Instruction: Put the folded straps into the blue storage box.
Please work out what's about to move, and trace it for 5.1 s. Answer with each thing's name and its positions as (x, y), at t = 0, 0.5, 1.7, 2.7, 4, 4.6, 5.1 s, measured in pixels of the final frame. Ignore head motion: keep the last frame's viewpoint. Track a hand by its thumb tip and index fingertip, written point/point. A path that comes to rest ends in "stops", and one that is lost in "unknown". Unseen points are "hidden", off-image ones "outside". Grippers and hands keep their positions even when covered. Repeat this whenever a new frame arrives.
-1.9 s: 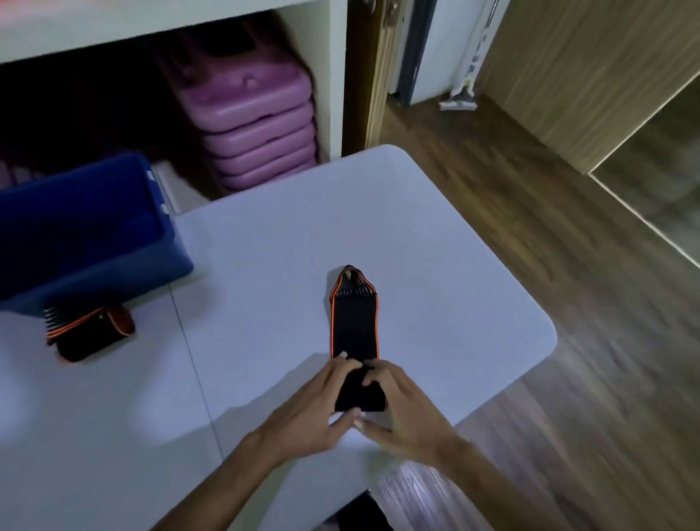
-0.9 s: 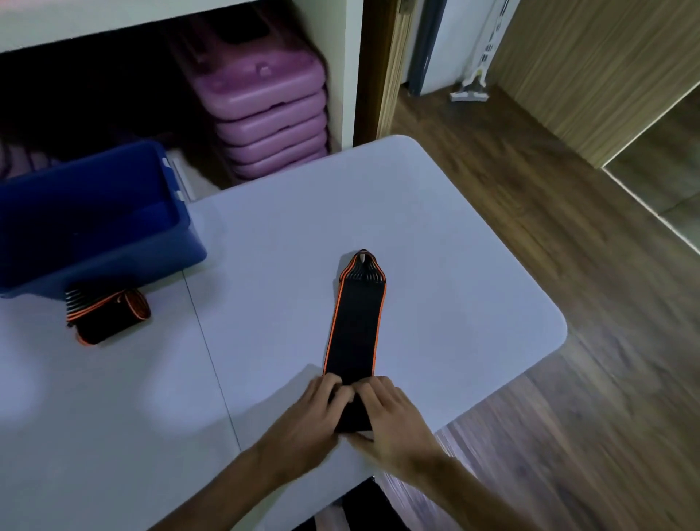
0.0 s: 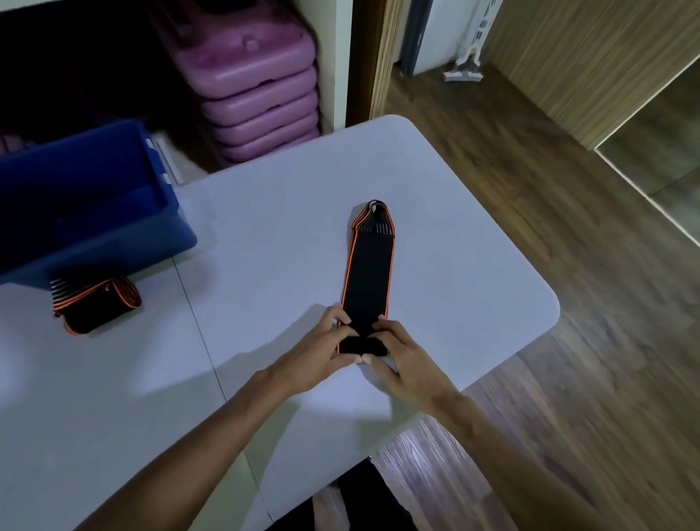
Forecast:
black strap with orange edges: (369, 279) (370, 274) (374, 270) (372, 262) (14, 216) (24, 224) (11, 224)
left hand: (360, 355)/(361, 340) (362, 322)/(352, 308) (369, 305)/(363, 286) (365, 263)/(355, 251) outside outside (61, 327)/(41, 302)
right hand: (367, 352)/(370, 334) (375, 323)/(372, 309) (376, 318)/(385, 286) (380, 267)/(391, 240) (64, 214)/(9, 197) (79, 235)/(23, 205) (81, 302)/(70, 277)

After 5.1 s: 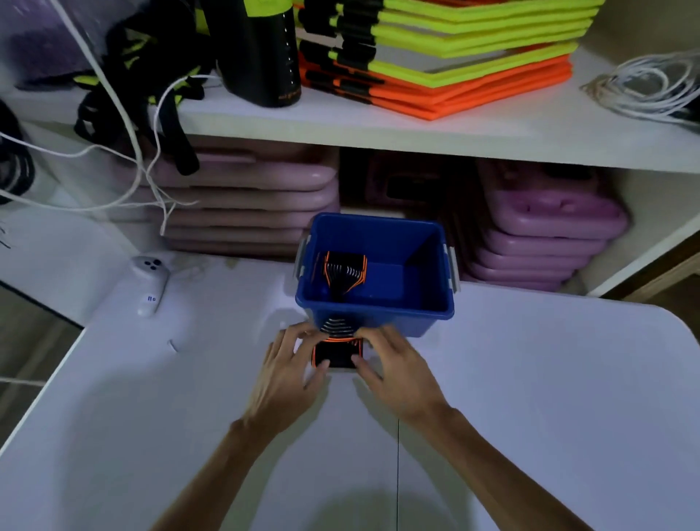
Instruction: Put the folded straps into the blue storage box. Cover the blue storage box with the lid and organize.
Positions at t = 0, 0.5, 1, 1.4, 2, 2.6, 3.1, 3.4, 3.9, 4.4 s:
black strap with orange edges: (345, 272) (345, 272) (354, 259) (343, 263) (364, 256) hidden hidden hidden hidden hidden
black strap with orange edges: (338, 347) (341, 356) (393, 263) (382, 265) (389, 254) hidden hidden hidden hidden hidden
left hand: (324, 362)/(323, 335) (331, 373)/(333, 345) (352, 259)/(346, 230) (332, 268)/(332, 238) (368, 239)/(362, 214) unknown
right hand: (356, 357)/(358, 332) (351, 373)/(349, 333) (400, 276)/(405, 239) (402, 265)/(391, 240) (399, 247)/(415, 215) unknown

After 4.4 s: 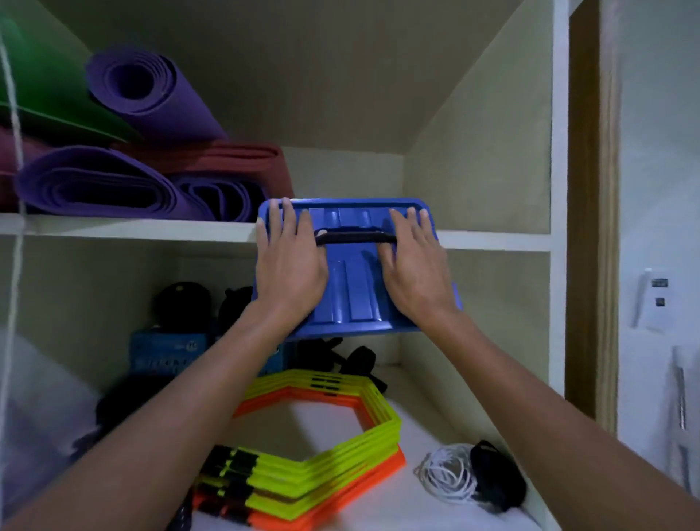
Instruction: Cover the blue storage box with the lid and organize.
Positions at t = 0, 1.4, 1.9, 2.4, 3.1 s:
blue box lid with black handle: (354, 266) outside outside outside outside
left hand: (319, 237)/(304, 209) outside outside outside outside
right hand: (386, 237)/(398, 210) outside outside outside outside

